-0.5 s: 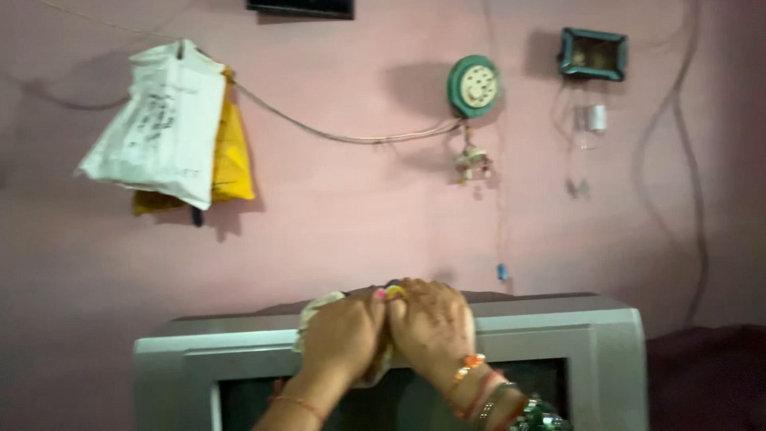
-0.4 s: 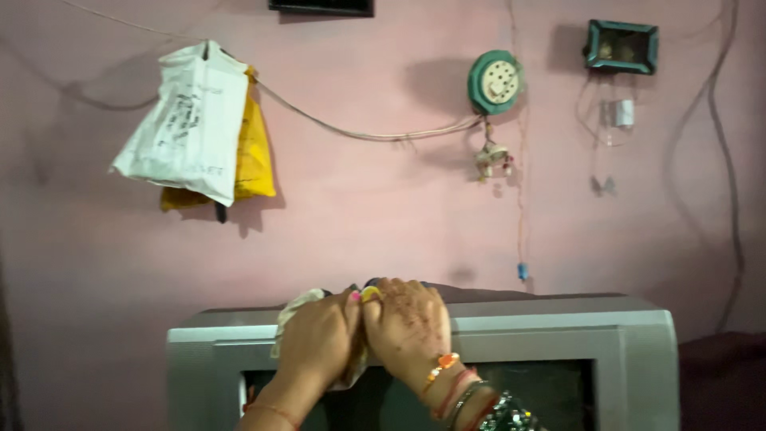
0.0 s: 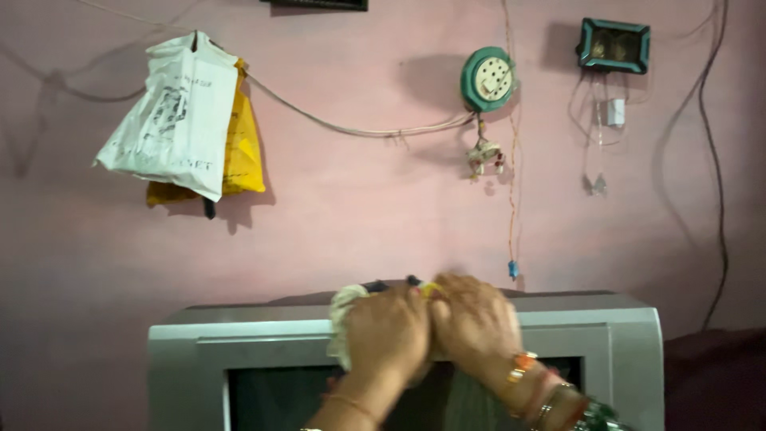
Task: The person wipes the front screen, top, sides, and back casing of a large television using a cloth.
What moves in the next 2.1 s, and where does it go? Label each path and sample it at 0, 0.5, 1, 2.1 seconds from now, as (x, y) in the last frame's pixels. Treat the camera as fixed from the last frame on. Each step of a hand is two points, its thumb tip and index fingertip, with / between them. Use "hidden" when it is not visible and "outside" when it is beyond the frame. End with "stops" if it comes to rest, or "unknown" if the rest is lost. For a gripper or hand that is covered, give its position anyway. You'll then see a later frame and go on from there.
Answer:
cream, yellow and dark cloth: (405, 314) (534, 307) (335, 317) (386, 307)
left hand: (418, 291)/(408, 310) (558, 300)/(544, 313) (347, 315)/(344, 314) (378, 299)/(375, 301)
right hand: (440, 297)/(442, 286) (578, 308)/(573, 294) (365, 311)/(374, 306) (394, 275)/(396, 285)

